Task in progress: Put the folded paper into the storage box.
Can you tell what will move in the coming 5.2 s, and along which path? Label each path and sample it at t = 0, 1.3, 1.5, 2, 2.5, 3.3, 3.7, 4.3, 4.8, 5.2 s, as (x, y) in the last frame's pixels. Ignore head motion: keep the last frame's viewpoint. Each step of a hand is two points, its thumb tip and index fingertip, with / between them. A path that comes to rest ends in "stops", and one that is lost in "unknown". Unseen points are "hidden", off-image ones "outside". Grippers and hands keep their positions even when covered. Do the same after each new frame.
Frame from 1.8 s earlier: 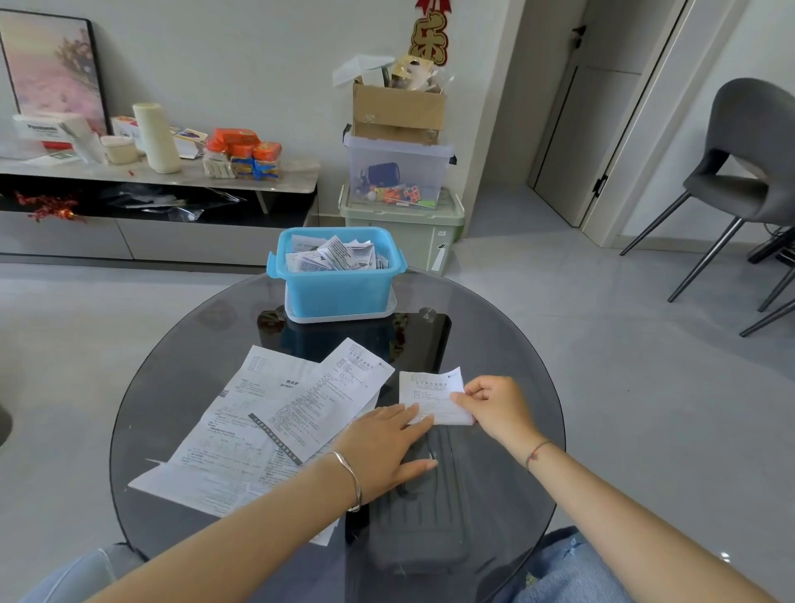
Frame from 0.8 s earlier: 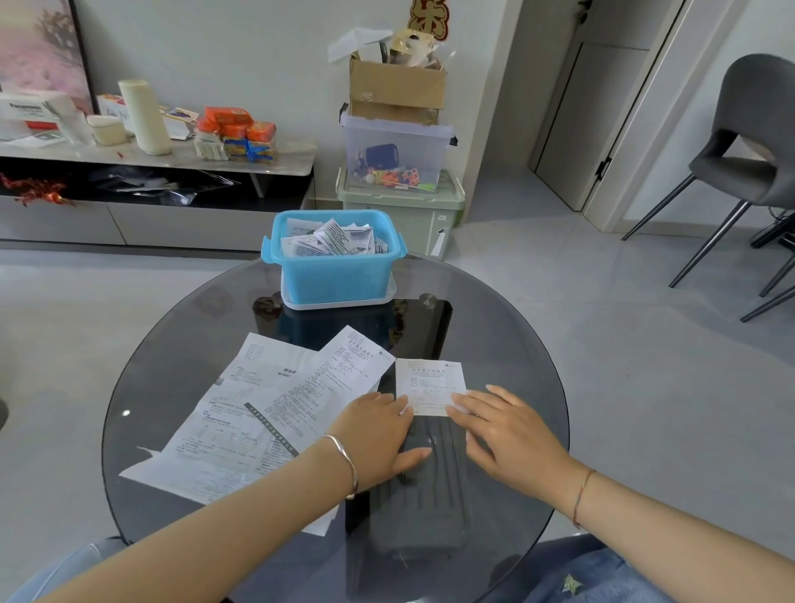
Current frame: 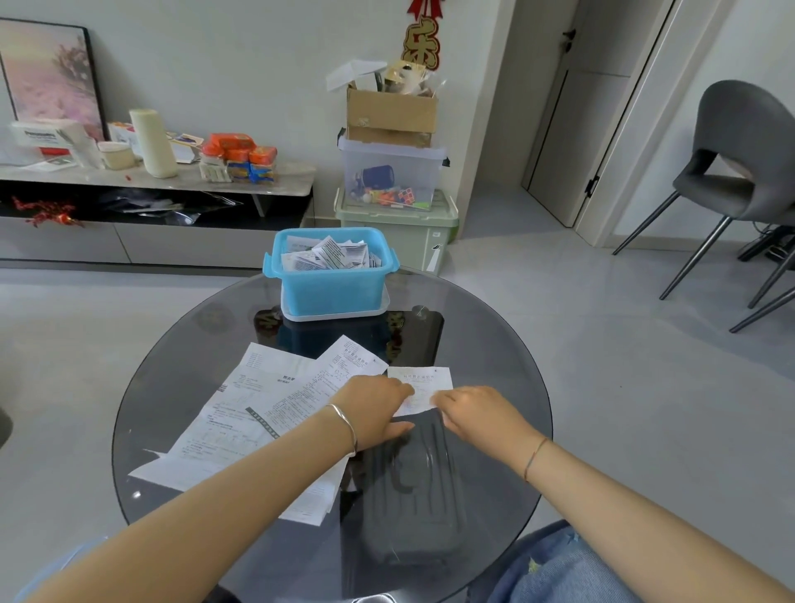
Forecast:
small white printed leaflet: (420, 387) (427, 402) (431, 400) (431, 400) (431, 400) (429, 399) (431, 401) (432, 381) (432, 383) (440, 353)
left hand: (416, 414)/(413, 386) (410, 408)/(405, 403) (411, 393)/(398, 393) (421, 412)/(425, 395) (432, 437)/(433, 400) (423, 439)/(413, 405) (410, 436)/(397, 409) (412, 389)/(398, 330) (417, 370)/(416, 358) (427, 368)/(428, 369)
right hand: (449, 414)/(452, 416) (456, 410)/(451, 413) (452, 397)/(458, 402) (449, 397)/(456, 399) (452, 395)/(457, 398) (471, 434)/(451, 425) (478, 429)/(469, 416) (453, 388)/(443, 372) (455, 391)/(439, 380) (450, 368)/(442, 373)

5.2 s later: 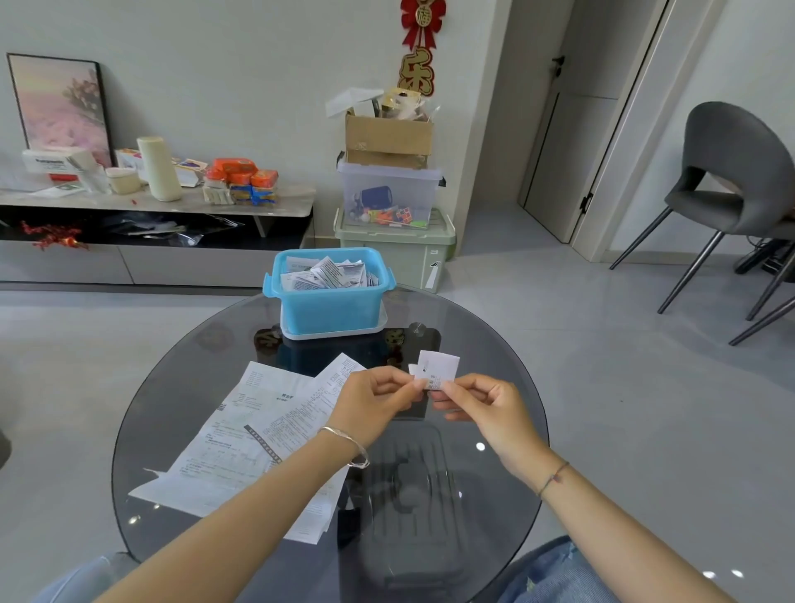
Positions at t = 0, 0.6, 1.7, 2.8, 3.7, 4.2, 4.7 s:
small white printed leaflet: (435, 369) (426, 368) (425, 372) (386, 381) (370, 248) (357, 273) (361, 274)
left hand: (422, 384)/(423, 385) (420, 371)/(408, 363) (415, 367)/(407, 374) (397, 356)/(399, 356) (320, 260)/(320, 245) (322, 275)/(324, 252) (339, 347)/(324, 305)
right hand: (445, 384)/(437, 389) (433, 381)/(434, 393) (434, 376)/(425, 380) (400, 378)/(399, 385) (380, 245)/(384, 242) (356, 268)/(355, 266) (381, 333)/(378, 343)

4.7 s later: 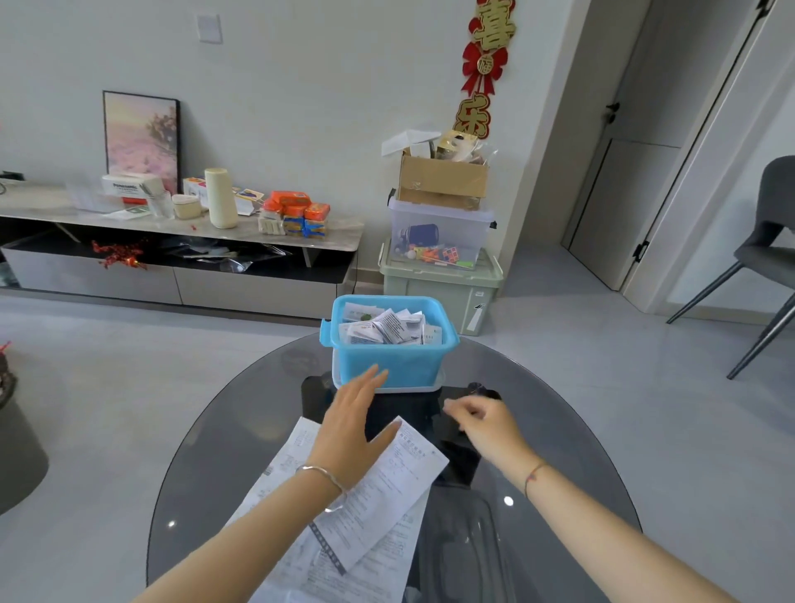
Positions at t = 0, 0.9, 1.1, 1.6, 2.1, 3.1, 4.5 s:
white leaflet with dark stripe: (380, 492) (507, 452) (514, 501) (515, 515) (522, 515) (517, 514) (519, 522)
left hand: (402, 418)/(386, 365) (480, 435)/(483, 430) (474, 495)/(491, 462) (486, 529)/(471, 531) (515, 530)/(511, 479) (526, 595)/(517, 528) outside/(484, 540)
right hand: (445, 401)/(442, 412) (538, 441)/(525, 428) (558, 516)/(531, 495) (549, 561)/(534, 544) (536, 515)/(546, 532) (533, 513)/(543, 524) (587, 590)/(572, 577)

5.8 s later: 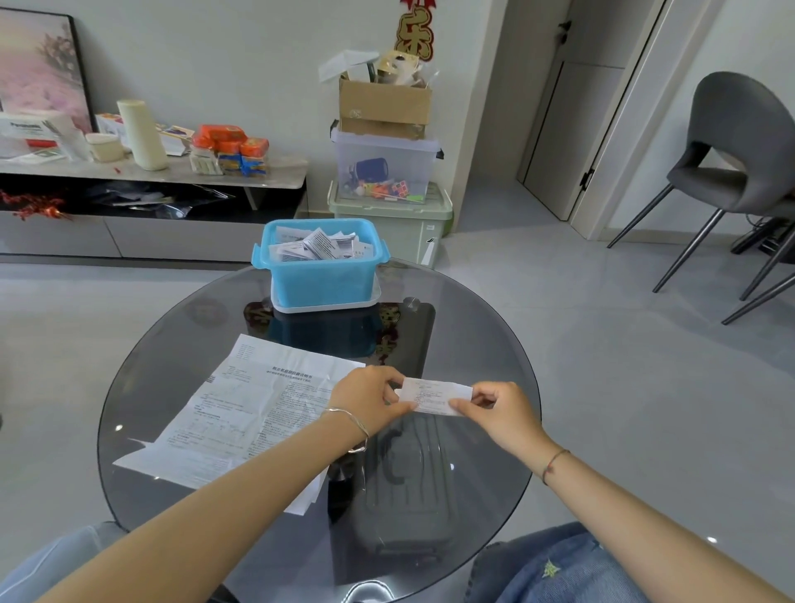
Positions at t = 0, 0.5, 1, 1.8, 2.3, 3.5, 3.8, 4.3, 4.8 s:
white leaflet with dark stripe: (434, 397) (427, 399) (428, 400) (426, 402) (423, 403) (417, 349) (423, 344) (425, 332) (411, 331)
left hand: (416, 396)/(404, 378) (410, 391)/(416, 363) (425, 431)/(431, 396) (423, 447)/(419, 398) (418, 435)/(397, 416) (390, 358)/(405, 340) (412, 361)/(413, 351) (416, 342)/(413, 349) (412, 340)/(404, 328)
right hand: (450, 402)/(473, 418) (445, 398)/(458, 407) (448, 394)/(452, 380) (461, 429)/(445, 415) (438, 433)/(439, 409) (431, 368)/(425, 358) (433, 363)/(428, 361) (434, 344)/(432, 352) (423, 340)/(432, 339)

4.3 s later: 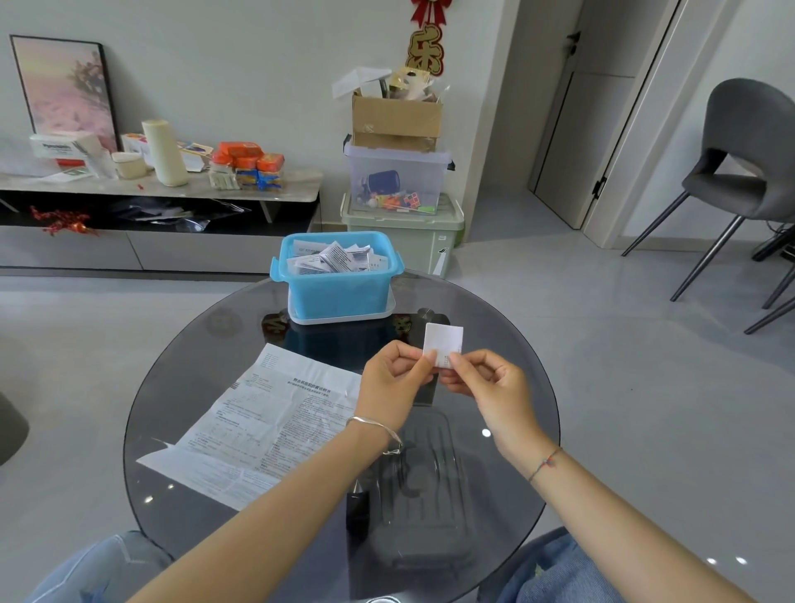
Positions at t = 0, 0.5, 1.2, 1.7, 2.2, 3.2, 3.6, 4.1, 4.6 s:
white leaflet with dark stripe: (442, 344) (428, 343) (369, 304) (364, 293) (352, 270) (369, 264) stops
large printed instruction sheet: (263, 431) (263, 431) (263, 431) (263, 431) (263, 431) (290, 401) (309, 404) (350, 395) (398, 328)
left hand: (433, 354)/(430, 361) (429, 352)/(420, 340) (366, 311)/(362, 303) (362, 301)/(359, 297) (346, 278)/(347, 273) (356, 389)/(354, 339) (363, 356)/(350, 321) (317, 355)/(311, 357) (348, 306)/(351, 307)
right hand: (451, 356)/(449, 364) (440, 352)/(449, 351) (380, 306)/(382, 315) (372, 299)/(368, 323) (358, 277)/(355, 294) (372, 258)/(378, 252) (388, 311)/(396, 306) (420, 343)/(416, 345) (462, 317)/(457, 316)

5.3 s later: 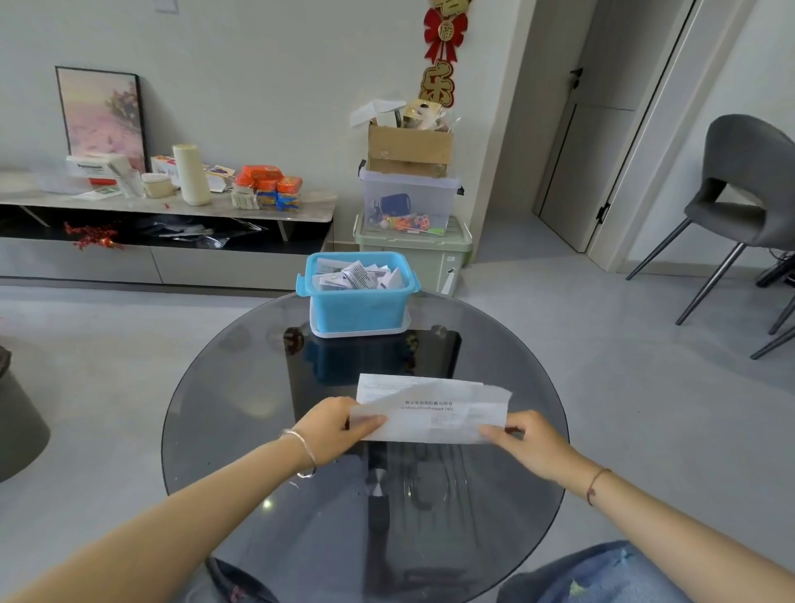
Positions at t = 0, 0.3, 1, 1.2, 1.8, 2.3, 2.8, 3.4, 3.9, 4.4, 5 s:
large printed instruction sheet: (432, 412) (431, 398) (439, 332) (441, 317) (455, 331) (434, 333) (424, 396) (426, 404) (430, 402) (428, 396) (418, 397)
left hand: (382, 415)/(364, 435) (386, 391)/(381, 386) (409, 377)/(404, 365) (400, 372)/(397, 377) (392, 373)/(385, 359) (370, 369)/(370, 357) (352, 387)/(370, 369) (378, 412)/(370, 394) (385, 410)/(390, 356) (418, 419)/(407, 375) (406, 402)/(398, 367)
right hand: (480, 426)/(477, 439) (471, 409)/(482, 407) (490, 324)/(492, 329) (495, 316)/(497, 323) (515, 320)/(516, 326) (501, 317)/(486, 315) (466, 418)/(456, 415) (461, 417)/(464, 405) (467, 382)/(477, 388) (458, 372)/(462, 347) (421, 400)/(427, 367)

